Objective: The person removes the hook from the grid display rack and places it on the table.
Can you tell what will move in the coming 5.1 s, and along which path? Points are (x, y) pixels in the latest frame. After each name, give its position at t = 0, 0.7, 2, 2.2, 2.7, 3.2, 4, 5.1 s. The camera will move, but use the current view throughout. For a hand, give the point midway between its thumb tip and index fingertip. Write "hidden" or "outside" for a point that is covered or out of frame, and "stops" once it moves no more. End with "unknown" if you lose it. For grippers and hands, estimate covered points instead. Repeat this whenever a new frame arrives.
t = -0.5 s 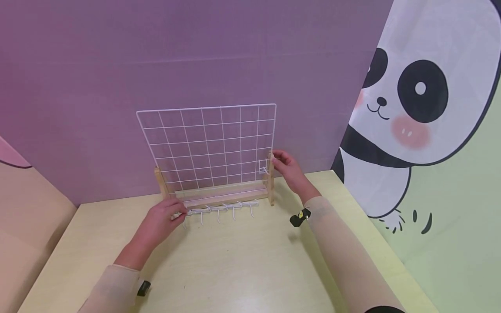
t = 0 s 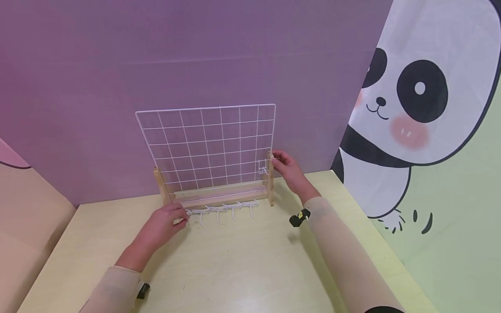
small white wire hook: (179, 221) (187, 224) (192, 227) (192, 228) (189, 224) stops
left hand: (182, 219) (186, 224) (189, 227) (189, 226) (194, 221) (219, 200) (258, 176) (260, 173)

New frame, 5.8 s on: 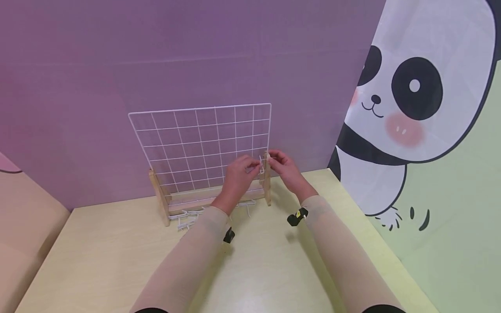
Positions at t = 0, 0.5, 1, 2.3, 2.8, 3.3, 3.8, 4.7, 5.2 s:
small white wire hook: (259, 164) (259, 163) (251, 167) (216, 189) (203, 201) (199, 212) (199, 217) (204, 220) (208, 221)
left hand: (254, 165) (253, 163) (245, 168) (212, 190) (204, 201) (201, 211) (199, 217) (198, 222) (201, 225)

